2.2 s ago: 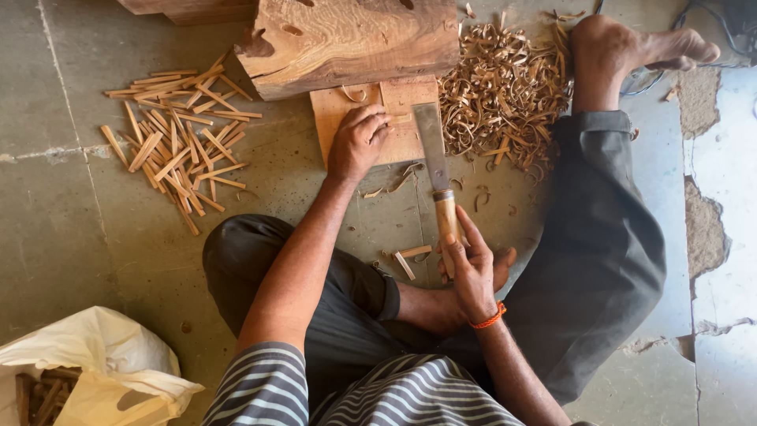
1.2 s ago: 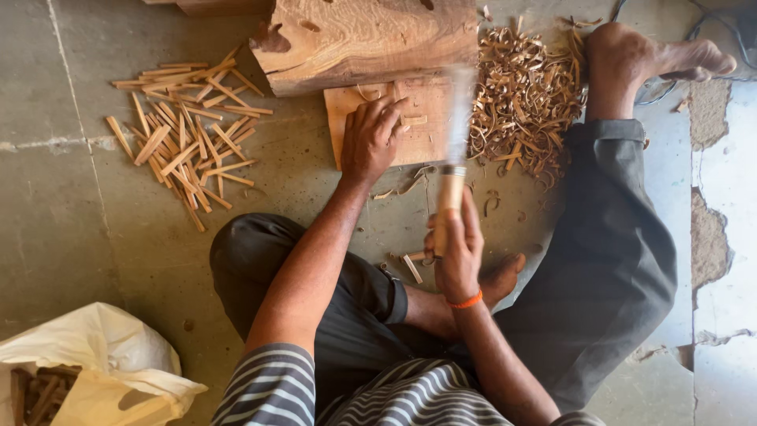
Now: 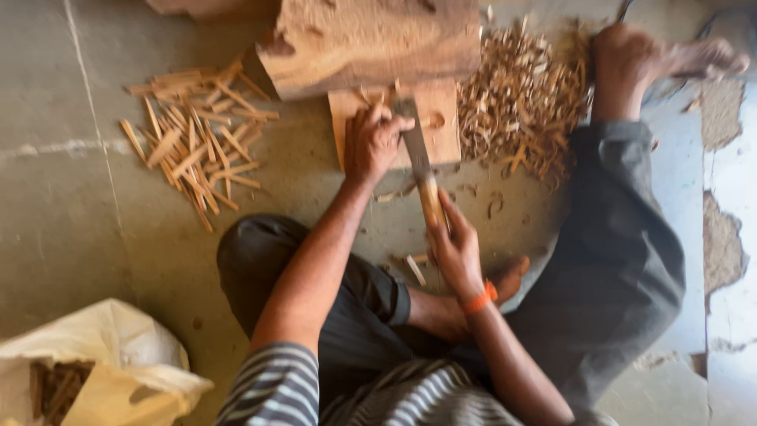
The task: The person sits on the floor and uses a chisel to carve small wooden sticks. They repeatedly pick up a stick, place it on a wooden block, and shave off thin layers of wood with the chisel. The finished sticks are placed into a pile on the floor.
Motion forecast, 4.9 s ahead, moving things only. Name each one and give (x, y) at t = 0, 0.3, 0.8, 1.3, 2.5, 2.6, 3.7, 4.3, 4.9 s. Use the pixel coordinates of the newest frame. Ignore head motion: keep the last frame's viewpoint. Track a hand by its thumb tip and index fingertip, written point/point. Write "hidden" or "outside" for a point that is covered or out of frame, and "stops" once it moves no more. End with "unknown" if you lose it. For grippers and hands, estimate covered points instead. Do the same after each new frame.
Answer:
chisel with wooden handle: (425, 179) (419, 171) (464, 212) (467, 203) (449, 196) (449, 197) (433, 202) (427, 184) (427, 183)
small wooden stick: (396, 99) (398, 95) (403, 106) (410, 111) (410, 125) (409, 126) (404, 98) (398, 98) (395, 99)
left hand: (398, 127)/(408, 123) (400, 131)/(405, 119) (385, 104)/(385, 97) (402, 143)/(401, 124) (410, 139)/(399, 130) (409, 138)/(399, 129) (402, 124)/(404, 114) stops
right hand: (432, 223)/(440, 194) (428, 205)/(434, 182) (469, 253)/(474, 226) (469, 246)/(480, 222) (453, 237)/(461, 212) (453, 238)/(460, 213) (439, 242)/(446, 216) (434, 228)/(441, 203) (432, 213)/(438, 187)

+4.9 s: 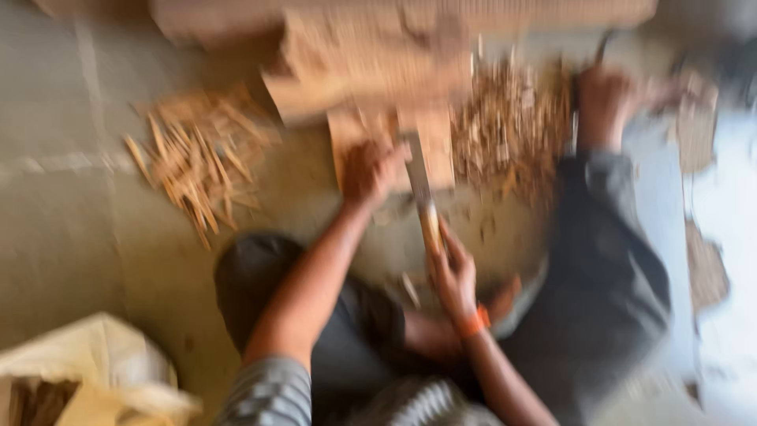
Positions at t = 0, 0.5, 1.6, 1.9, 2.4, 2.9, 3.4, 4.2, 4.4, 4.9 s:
chisel with wooden handle: (426, 206) (450, 208) (426, 211) (421, 199) (412, 194) (448, 230) (444, 242) (535, 237) (568, 251) (578, 251)
left hand: (402, 147)/(403, 142) (406, 157)/(405, 143) (395, 153)/(405, 155) (399, 150)/(403, 145) (398, 154)/(396, 142) (323, 109)/(321, 104) (422, 117)/(421, 114) (448, 193)/(438, 173) (416, 190)/(406, 178) (503, 184)/(503, 162)
right hand: (431, 235)/(436, 210) (453, 253)/(456, 229) (434, 252)/(439, 227) (426, 234)/(432, 211) (426, 228)/(423, 208) (458, 267)/(456, 242) (448, 279)/(450, 252) (523, 276)/(530, 251) (552, 283)/(557, 261) (565, 283)/(568, 261)

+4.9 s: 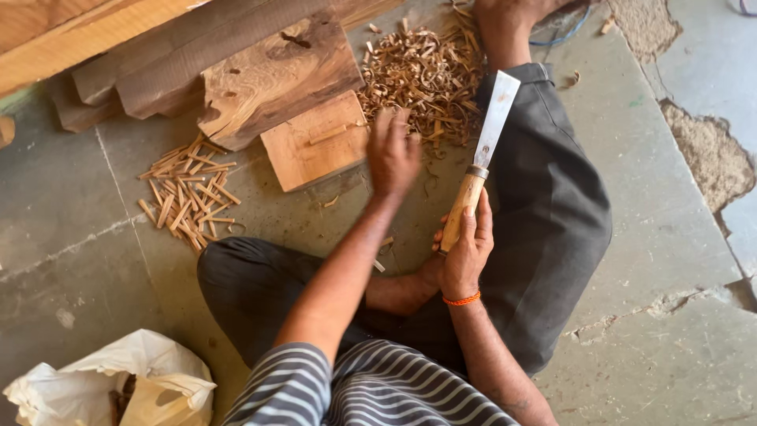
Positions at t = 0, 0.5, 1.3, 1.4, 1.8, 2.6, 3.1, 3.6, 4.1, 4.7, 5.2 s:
chisel with wooden handle: (478, 170) (492, 161) (478, 169) (476, 168) (471, 168) (467, 170) (470, 172) (471, 172) (439, 171) (351, 188) (335, 180)
small wooden stick: (386, 243) (386, 243) (386, 243) (386, 243) (400, 218) (342, 207) (326, 202) (319, 202) (292, 117) (309, 125) (315, 123)
left hand: (415, 134)/(401, 114) (375, 182)/(369, 186) (348, 213)/(348, 210) (361, 215)/(360, 212) (396, 221)/(396, 217) (331, 216)/(337, 204) (307, 204)/(314, 203) (308, 204)/(301, 201) (293, 130)/(288, 122) (309, 140)/(298, 125) (313, 138)/(313, 134)
right hand: (470, 208)/(480, 186) (488, 203)/(498, 176) (471, 207)/(481, 184) (470, 208)/(480, 185) (466, 207)/(477, 184) (460, 207)/(469, 185) (463, 209)/(472, 187) (464, 209)/(474, 188) (437, 211)/(447, 188) (360, 223)/(371, 199) (338, 204)/(348, 181)

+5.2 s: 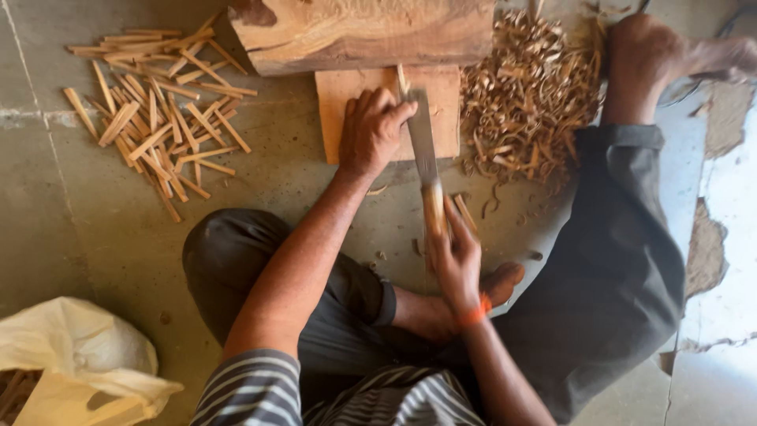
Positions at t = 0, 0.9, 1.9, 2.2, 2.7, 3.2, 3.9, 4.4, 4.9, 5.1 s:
chisel with wooden handle: (431, 186) (453, 180) (423, 170) (420, 158) (477, 193) (439, 203) (415, 165) (455, 203) (427, 162) (432, 179)
left hand: (402, 109)/(408, 108) (413, 119)/(406, 80) (394, 111)/(410, 110) (395, 113)/(410, 109) (405, 110)/(404, 92) (401, 114)/(404, 94) (399, 111)/(405, 88) (409, 116)/(407, 102) (406, 112)/(414, 108) (404, 115)/(413, 111)
right hand: (433, 220)/(442, 190) (451, 224)/(460, 195) (424, 218)/(435, 188) (421, 209)/(432, 179) (478, 236)/(487, 206) (444, 250)/(455, 218) (422, 207)/(429, 179) (458, 250)/(468, 214) (427, 215)/(441, 185) (432, 211)/(443, 182)

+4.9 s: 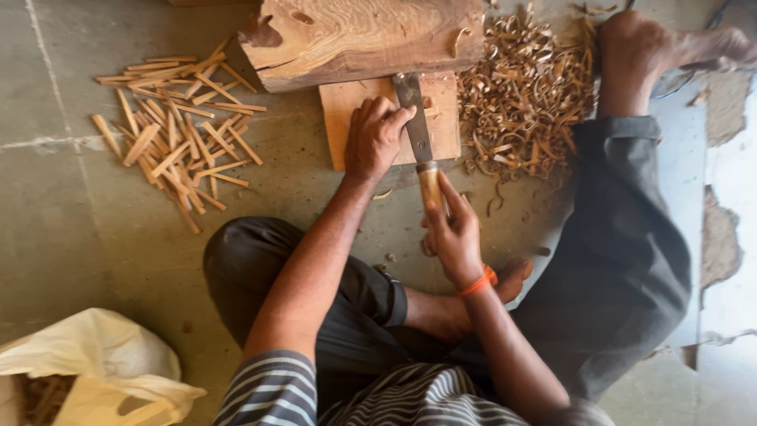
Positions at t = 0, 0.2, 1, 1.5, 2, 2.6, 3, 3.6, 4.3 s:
chisel with wooden handle: (426, 166) (431, 181) (469, 185) (442, 198) (422, 159) (480, 221) (470, 218) (441, 206) (454, 180)
small wooden stick: (401, 91) (399, 98) (397, 104) (398, 103) (394, 85) (412, 128) (410, 116) (408, 101) (408, 103)
left hand: (402, 119)/(410, 115) (401, 122)/(409, 118) (406, 127)/(401, 114) (400, 124)/(401, 109) (399, 123)/(403, 108) (416, 100)/(407, 99) (417, 144)/(415, 118) (409, 128)/(417, 124) (409, 130)/(411, 120)
right hand: (428, 216)/(440, 186) (433, 212)/(442, 184) (468, 227)/(475, 197) (450, 242)/(458, 209) (432, 208)/(438, 180) (478, 264)/(491, 234) (473, 264)/(483, 232) (444, 247)/(455, 218) (466, 226)/(451, 206)

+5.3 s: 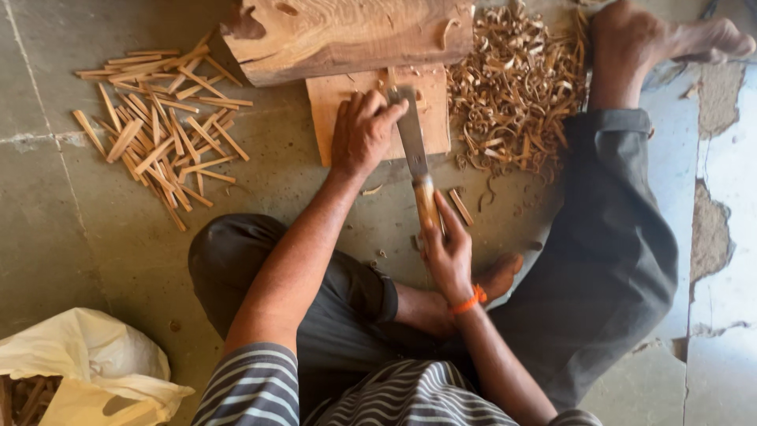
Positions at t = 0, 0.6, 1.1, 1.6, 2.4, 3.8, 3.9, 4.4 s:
chisel with wooden handle: (422, 181) (452, 178) (430, 201) (421, 189) (432, 214) (435, 213) (433, 211) (430, 210)
small wooden stick: (393, 85) (390, 91) (389, 89) (385, 85) (374, 93) (314, 230) (308, 219) (297, 200)
left hand: (390, 117)/(400, 109) (399, 120)/(395, 106) (394, 117)/(395, 110) (389, 121)/(395, 111) (348, 94)/(347, 77) (297, 227)/(275, 187) (298, 222)/(277, 181) (293, 220)/(272, 180)
right hand: (425, 221)/(435, 192) (456, 224)/(462, 193) (435, 247)/(444, 217) (428, 232)/(437, 203) (437, 256)/(445, 226) (438, 251)/(443, 221) (434, 251)/(440, 221) (433, 248)/(438, 219)

